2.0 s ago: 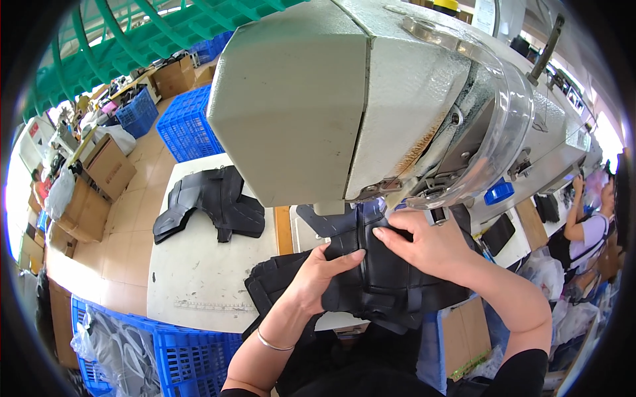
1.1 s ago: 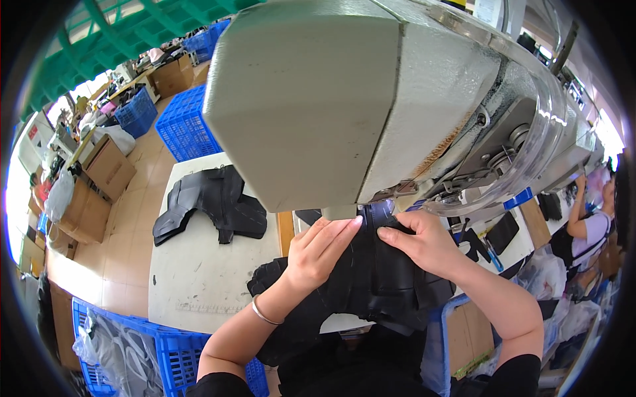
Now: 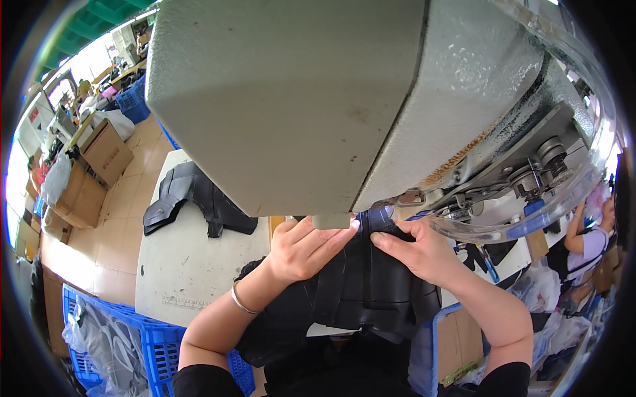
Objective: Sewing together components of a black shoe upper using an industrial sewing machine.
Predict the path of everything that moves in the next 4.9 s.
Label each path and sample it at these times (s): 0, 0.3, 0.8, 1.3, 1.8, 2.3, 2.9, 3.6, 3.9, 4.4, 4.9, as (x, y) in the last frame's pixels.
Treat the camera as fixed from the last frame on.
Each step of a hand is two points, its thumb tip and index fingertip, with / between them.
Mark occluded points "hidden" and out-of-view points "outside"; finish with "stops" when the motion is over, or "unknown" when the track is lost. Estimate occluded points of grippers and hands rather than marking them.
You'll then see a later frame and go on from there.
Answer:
black shoe upper with zipper: (366, 278) (370, 277) (366, 274) (367, 272) (368, 269) (368, 262) (370, 262) (368, 260) stops
left hand: (337, 233)/(351, 224) (341, 232)/(354, 223) (339, 243)/(346, 236) (341, 236)/(351, 231) (342, 234)/(354, 224) (340, 233)/(351, 222) (341, 231)/(353, 219) (338, 237)/(351, 221) (336, 237)/(352, 223) (334, 243)/(353, 226) (335, 247)/(359, 231)
right hand: (376, 244)/(377, 238) (381, 243)/(378, 235) (376, 235)/(375, 225) (380, 236)/(376, 230) (380, 230)/(379, 209) (377, 227)/(376, 215) (382, 219)/(386, 211) (379, 226)/(383, 218) (384, 227)/(387, 219) (395, 227)/(402, 227) (385, 220)/(391, 221)

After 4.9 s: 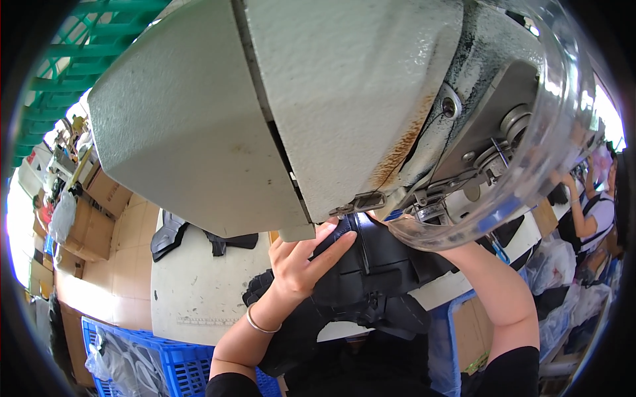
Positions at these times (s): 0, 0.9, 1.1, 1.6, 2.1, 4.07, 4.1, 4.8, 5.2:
black shoe upper with zipper: (364, 258) (362, 256) (363, 256) (362, 256) (361, 254) (388, 311) (389, 314) (481, 349) (481, 338)
left hand: (331, 253)/(351, 234) (328, 251)/(348, 233) (330, 249)/(350, 231) (331, 253)/(346, 228) (330, 249)/(344, 227) (355, 327)/(380, 325) (356, 333)/(381, 333) (446, 349)/(443, 337) (455, 334)/(459, 325)
right hand: (383, 218)/(389, 218) (376, 225)/(381, 223) (381, 216)/(385, 219) (384, 205)/(384, 212) (380, 218)/(386, 219) (401, 296)/(435, 302) (403, 305)/(439, 312) (473, 362)/(444, 372) (485, 350)/(461, 377)

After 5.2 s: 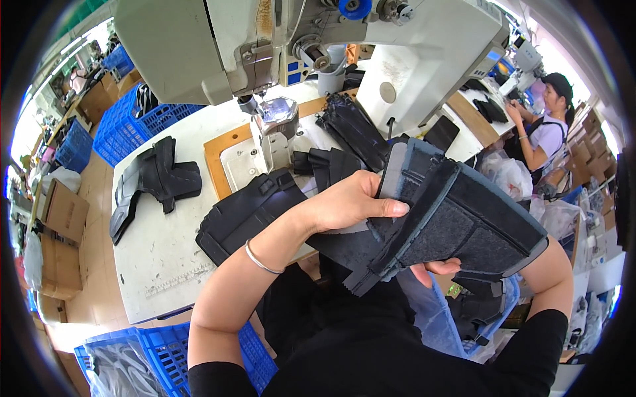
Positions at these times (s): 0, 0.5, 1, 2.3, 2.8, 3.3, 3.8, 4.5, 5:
black shoe upper with zipper: (437, 213) (437, 205) (423, 231) (416, 239) (449, 253) (431, 247) (434, 247) (430, 246) (427, 249)
left hand: (406, 210)/(409, 207) (366, 202)/(351, 160) (374, 240)/(387, 249) (383, 253)/(388, 254) (409, 290)/(409, 275) (412, 279)/(415, 268) (415, 271)/(419, 261) (417, 272)/(423, 260) (417, 283)/(420, 266)
right hand: (447, 223)/(437, 267) (427, 211)/(434, 265) (463, 179)/(455, 183) (437, 260)/(422, 258) (459, 257)/(448, 261) (447, 259)/(440, 256) (445, 270)/(440, 263) (441, 259)/(437, 253) (439, 261)/(435, 256)

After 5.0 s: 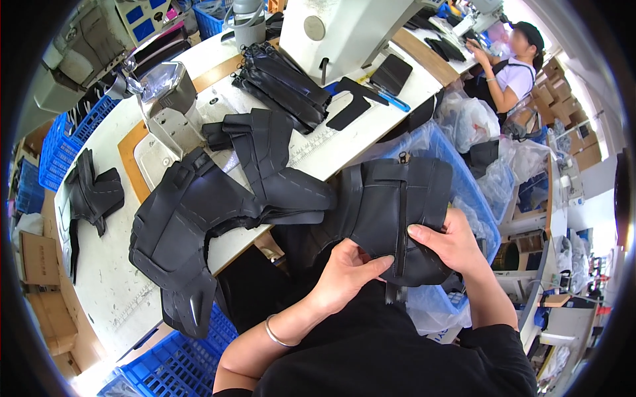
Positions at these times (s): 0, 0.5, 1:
left hand: (388, 259)/(389, 237) (390, 259)/(391, 247) (396, 287)/(406, 271)
right hand: (412, 230)/(406, 223) (426, 222)/(417, 223) (434, 197)/(426, 209)

